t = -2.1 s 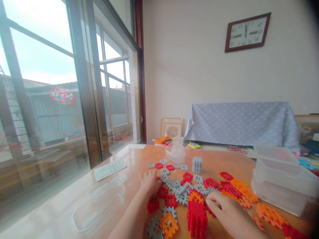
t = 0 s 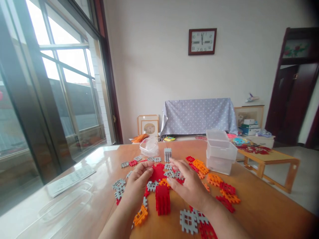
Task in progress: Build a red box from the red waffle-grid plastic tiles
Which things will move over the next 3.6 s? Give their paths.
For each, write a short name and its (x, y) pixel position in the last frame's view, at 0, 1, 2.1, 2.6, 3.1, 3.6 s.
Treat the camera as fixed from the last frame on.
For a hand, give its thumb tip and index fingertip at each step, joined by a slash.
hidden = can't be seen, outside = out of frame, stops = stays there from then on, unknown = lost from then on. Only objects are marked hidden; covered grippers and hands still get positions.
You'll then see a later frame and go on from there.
red waffle tile: (158, 172) (164, 187) hidden hidden hidden hidden
left hand: (154, 168)/(154, 165) (151, 166)/(153, 172) (143, 165)/(157, 173) (144, 169)/(162, 176) stops
right hand: (172, 179)/(170, 161) (167, 198)/(164, 181) (176, 187)/(173, 189) (180, 210)/(181, 211) (177, 211)/(178, 210) (181, 202)/(179, 203)

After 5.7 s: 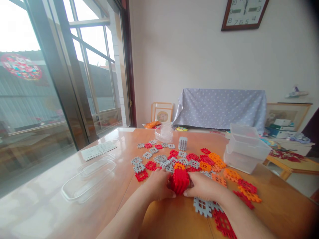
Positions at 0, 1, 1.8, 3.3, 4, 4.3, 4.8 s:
left hand: (175, 200)/(168, 186) (175, 198)/(169, 189) (163, 185)/(165, 184) (171, 172)/(170, 175) (173, 197)/(172, 179) (174, 195)/(174, 178) (174, 195)/(173, 180)

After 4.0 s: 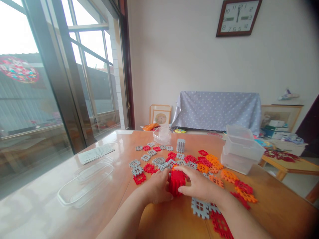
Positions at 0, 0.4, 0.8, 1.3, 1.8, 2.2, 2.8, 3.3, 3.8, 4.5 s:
orange waffle tile: (178, 168) (178, 168) (178, 168) (178, 168) (178, 168) (178, 168) (178, 168) (182, 164) (185, 173) (185, 174)
left hand: (171, 199)/(171, 181) (172, 197)/(172, 180) (172, 197)/(171, 182) (173, 198)/(171, 182) (172, 199)/(171, 182) (159, 177)/(165, 172) (164, 173)/(167, 168) (165, 172)/(171, 166) (162, 172)/(163, 171) (157, 169)/(157, 164)
right hand: (182, 189)/(174, 169) (181, 189)/(174, 171) (181, 190)/(176, 167) (183, 195)/(177, 167) (187, 197)/(176, 172) (192, 168)/(186, 162) (188, 176)/(183, 169) (188, 171)/(180, 164) (186, 172)/(185, 176) (165, 160)/(162, 158)

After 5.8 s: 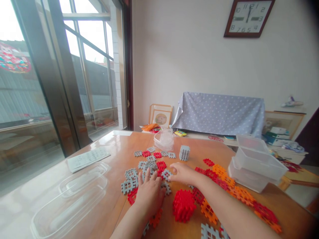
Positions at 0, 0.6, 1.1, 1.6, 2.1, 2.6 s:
gray waffle tile: (166, 175) (167, 176) (166, 168) (191, 182) stops
left hand: (164, 189)/(163, 183) (161, 189)/(159, 183) (161, 190)/(157, 181) (156, 179)/(158, 175) (172, 180)/(167, 189) (181, 186)/(174, 197)

